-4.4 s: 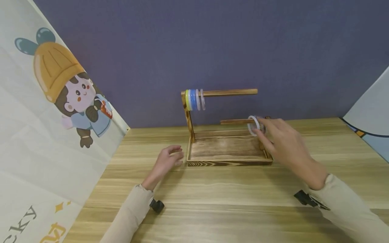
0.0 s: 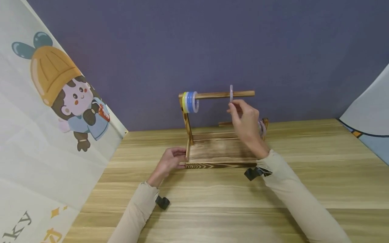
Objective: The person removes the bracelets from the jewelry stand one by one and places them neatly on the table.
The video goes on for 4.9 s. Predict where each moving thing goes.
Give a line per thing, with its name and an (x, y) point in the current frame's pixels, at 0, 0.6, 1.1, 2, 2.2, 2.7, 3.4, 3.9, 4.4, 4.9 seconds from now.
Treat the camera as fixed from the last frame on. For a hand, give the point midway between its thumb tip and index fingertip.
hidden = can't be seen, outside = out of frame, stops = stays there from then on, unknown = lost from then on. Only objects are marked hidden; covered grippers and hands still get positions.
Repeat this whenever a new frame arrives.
thin translucent mauve bracelet: (231, 96) (248, 95) (260, 95) (280, 119) (281, 124) (279, 134) (275, 141) stops
right hand: (231, 103) (248, 102) (263, 101) (292, 115) (293, 119) (290, 131) (286, 142) (286, 145) stops

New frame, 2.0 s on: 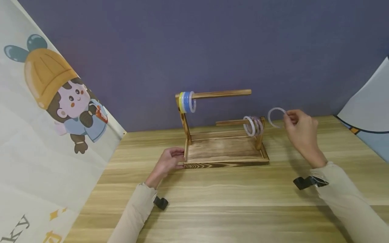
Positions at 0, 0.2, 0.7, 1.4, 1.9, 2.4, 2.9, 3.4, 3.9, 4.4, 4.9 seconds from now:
thin translucent mauve bracelet: (277, 117) (278, 122) (276, 133) (273, 140) stops
right hand: (289, 113) (290, 117) (288, 129) (284, 140) (284, 143) (284, 144) (284, 145) (284, 144) (286, 131) (281, 113) (269, 106)

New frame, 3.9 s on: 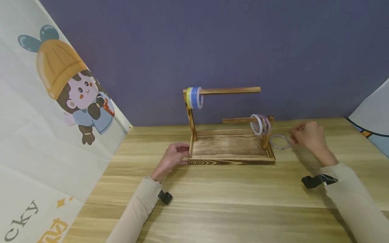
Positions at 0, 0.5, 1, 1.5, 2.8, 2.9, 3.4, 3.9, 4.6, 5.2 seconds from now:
pale pink bracelet: (200, 98) (200, 98) (200, 98) (200, 98) (200, 98) (201, 96) (200, 96) (204, 96) (219, 92) (237, 91)
right hand: (294, 131) (290, 112) (278, 104) (258, 91) (201, 98) (200, 98) (199, 101) (207, 97) (224, 93) (242, 92)

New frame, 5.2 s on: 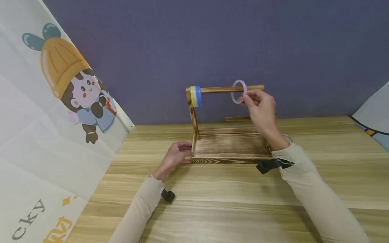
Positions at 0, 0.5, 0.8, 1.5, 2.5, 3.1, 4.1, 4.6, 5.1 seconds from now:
pale pink bracelet: (239, 92) (256, 90) (265, 90) (283, 102) (302, 124) (300, 134) (302, 138) stops
right hand: (245, 93) (261, 93) (271, 92) (289, 104) (313, 122) (312, 132) unknown

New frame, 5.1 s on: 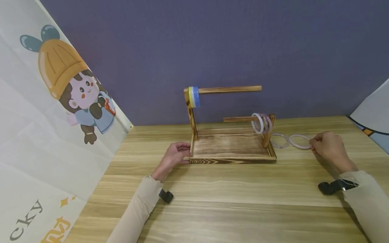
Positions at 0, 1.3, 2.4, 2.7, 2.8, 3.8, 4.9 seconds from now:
blue bracelet: (198, 97) (198, 97) (198, 97) (198, 97) (198, 97) (199, 94) (208, 90)
right hand: (315, 143) (311, 132) (252, 108) (234, 106) (226, 105) (200, 99) (210, 95)

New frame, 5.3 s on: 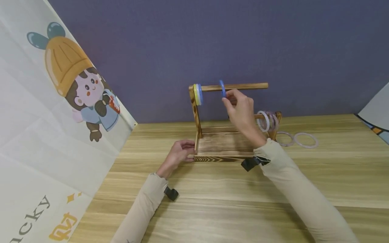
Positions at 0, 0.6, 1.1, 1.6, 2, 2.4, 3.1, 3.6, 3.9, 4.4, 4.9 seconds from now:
blue bracelet: (223, 90) (237, 89) (252, 89) (272, 87) (288, 96) (299, 106) (313, 115) (325, 125) (329, 130) (332, 138) (331, 141)
right hand: (225, 96) (240, 95) (254, 95) (276, 94) (295, 102) (311, 110) (331, 111) (343, 119) (346, 125) (351, 134) (349, 138)

